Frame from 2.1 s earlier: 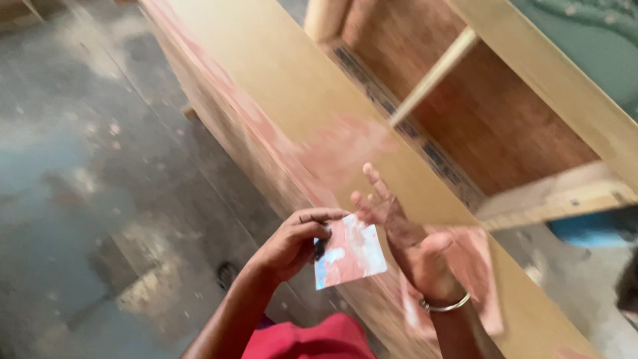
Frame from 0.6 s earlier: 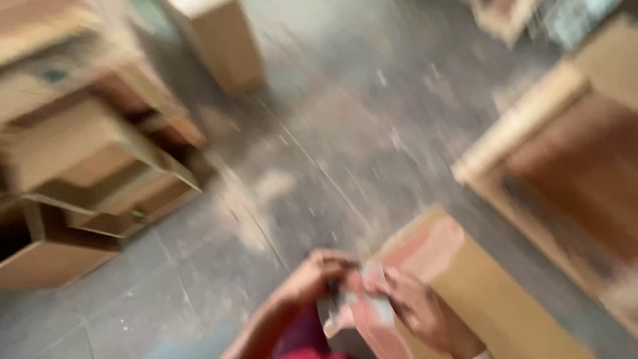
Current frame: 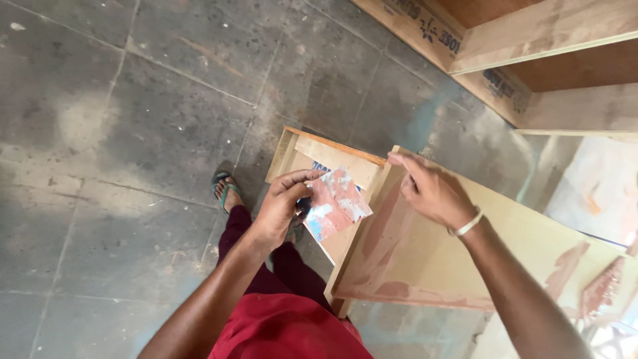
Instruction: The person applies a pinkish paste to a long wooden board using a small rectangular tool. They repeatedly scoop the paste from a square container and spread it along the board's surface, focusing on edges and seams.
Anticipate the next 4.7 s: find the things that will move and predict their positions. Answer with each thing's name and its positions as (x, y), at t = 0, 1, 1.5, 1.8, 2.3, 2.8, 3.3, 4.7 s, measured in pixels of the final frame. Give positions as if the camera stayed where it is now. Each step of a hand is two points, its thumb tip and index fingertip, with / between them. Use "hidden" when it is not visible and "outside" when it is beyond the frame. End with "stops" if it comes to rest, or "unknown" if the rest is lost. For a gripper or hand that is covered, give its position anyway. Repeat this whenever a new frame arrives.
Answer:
small rectangular metal putty scraper: (335, 203) (300, 196) (302, 206) (299, 216) (291, 226) (283, 237) (290, 216) (557, 52)
left hand: (309, 188)/(324, 177) (271, 182)/(286, 170) (273, 191)/(289, 181) (271, 199)/(286, 189) (261, 213)/(279, 199) (253, 233)/(265, 215) (266, 205)/(279, 195) (571, 25)/(563, 52)
right hand: (408, 175)/(393, 150) (400, 187)/(375, 166) (418, 228)/(384, 208) (402, 211)/(380, 173) (369, 278)/(350, 249) (348, 300)/(334, 285) (352, 280)/(335, 251) (596, 81)/(634, 57)

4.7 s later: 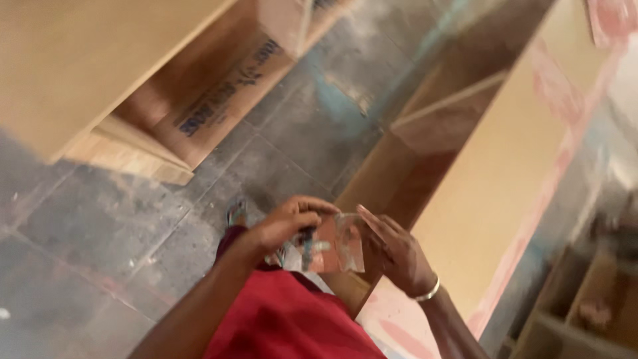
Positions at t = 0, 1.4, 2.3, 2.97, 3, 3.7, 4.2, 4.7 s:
small rectangular metal putty scraper: (332, 242) outside (618, 9) (465, 118) (457, 123) (379, 311) outside outside
left hand: (313, 223)/(333, 216) outside outside (502, 108)/(490, 119) (496, 116)/(484, 127) (426, 280)/(422, 292) (422, 358)/outside (433, 351)/(430, 353)
right hand: (370, 243)/(363, 205) outside outside/(598, 2) (465, 115)/(462, 129) (456, 120)/(452, 134) (379, 311)/(376, 325) outside outside

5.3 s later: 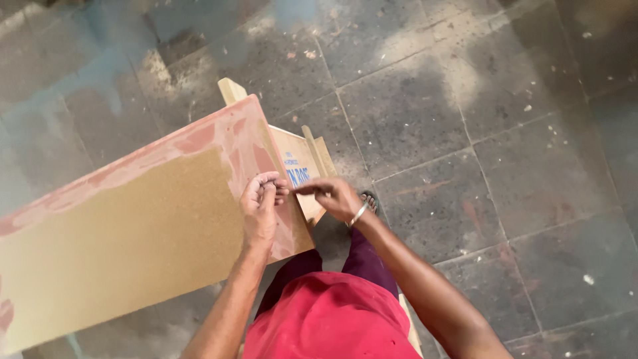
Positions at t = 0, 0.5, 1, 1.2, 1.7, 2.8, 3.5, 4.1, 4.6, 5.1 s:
small rectangular metal putty scraper: (308, 189) (333, 257) (318, 266) (305, 263) (181, 303) outside outside outside outside outside
left hand: (271, 184)/(276, 176) (273, 203)/(282, 196) (232, 253)/(243, 248) (214, 268)/(225, 262) (90, 330)/(101, 324) outside outside outside outside outside
right hand: (319, 194)/(298, 188) (340, 270)/(329, 251) (315, 270)/(323, 258) (304, 269)/(313, 258) (180, 309)/(183, 297) outside outside outside outside outside

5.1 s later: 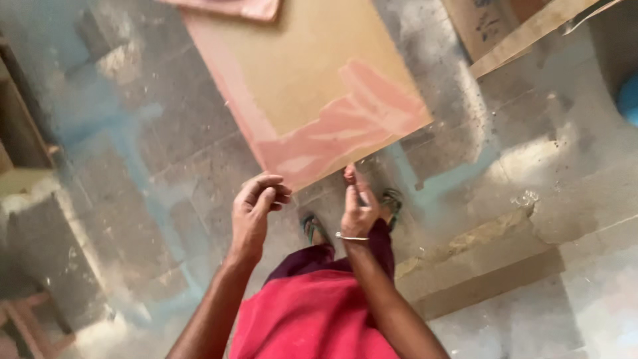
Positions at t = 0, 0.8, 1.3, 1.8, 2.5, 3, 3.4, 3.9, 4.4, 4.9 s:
small rectangular metal putty scraper: (352, 181) (232, 247) (264, 229) (249, 234) (251, 216) (263, 207) (284, 209) (309, 211) (326, 201) (338, 198)
left hand: (272, 192)/(280, 182) (233, 264)/(239, 256) (256, 238)/(261, 225) (246, 246)/(245, 233) (237, 224)/(241, 218) (249, 212)/(256, 200) (266, 211)/(280, 191) (289, 207)/(308, 186) (306, 205)/(319, 183) (320, 201)/(327, 180)
right hand: (352, 186)/(351, 174) (239, 261)/(247, 224) (271, 238)/(263, 232) (280, 201)/(258, 182) (302, 170)/(273, 157) (300, 169)/(277, 157) (340, 155)/(326, 136) (339, 187)/(300, 180) (352, 145)/(329, 141) (353, 134)/(330, 127)

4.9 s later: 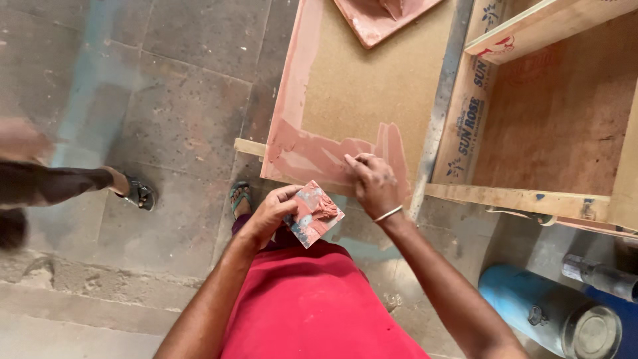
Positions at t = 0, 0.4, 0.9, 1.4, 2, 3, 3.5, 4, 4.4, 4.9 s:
small rectangular metal putty scraper: (313, 213) (323, 214) (342, 220) (356, 229) (355, 221) (387, 200) (521, 159) (550, 63) outside outside
left hand: (300, 205)/(314, 193) (309, 205)/(323, 193) (330, 210)/(344, 200) (348, 217)/(362, 208) (350, 210)/(362, 201) (375, 187)/(397, 180) (515, 155)/(534, 140) (540, 55)/(560, 40) outside outside
right hand: (360, 176)/(348, 158) (363, 178)/(348, 155) (407, 192)/(397, 176) (405, 219)/(387, 194) (397, 223)/(376, 222) (426, 187)/(415, 162) (590, 143)/(571, 131) (622, 48)/(611, 26) outside outside

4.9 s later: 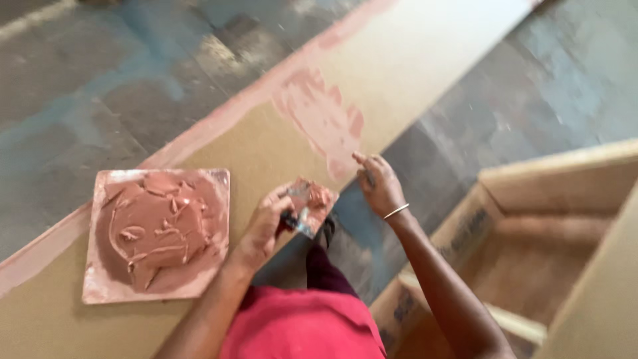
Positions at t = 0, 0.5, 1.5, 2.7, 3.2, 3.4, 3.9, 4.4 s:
small rectangular metal putty scraper: (309, 206) (317, 187) (319, 154) (295, 136) (294, 137) (306, 134) (403, 104) (519, 76)
left hand: (292, 203)/(305, 184) (305, 191)/(310, 174) (303, 147)/(312, 139) (280, 133)/(284, 122) (279, 131)/(281, 121) (291, 127)/(294, 118) (388, 98)/(392, 82) (513, 64)/(519, 61)
right hand: (360, 173)/(354, 155) (362, 156)/(345, 137) (351, 132)/(324, 123) (325, 97)/(303, 87) (313, 89)/(285, 76) (312, 84)/(289, 66) (437, 77)/(412, 68) (573, 67)/(550, 57)

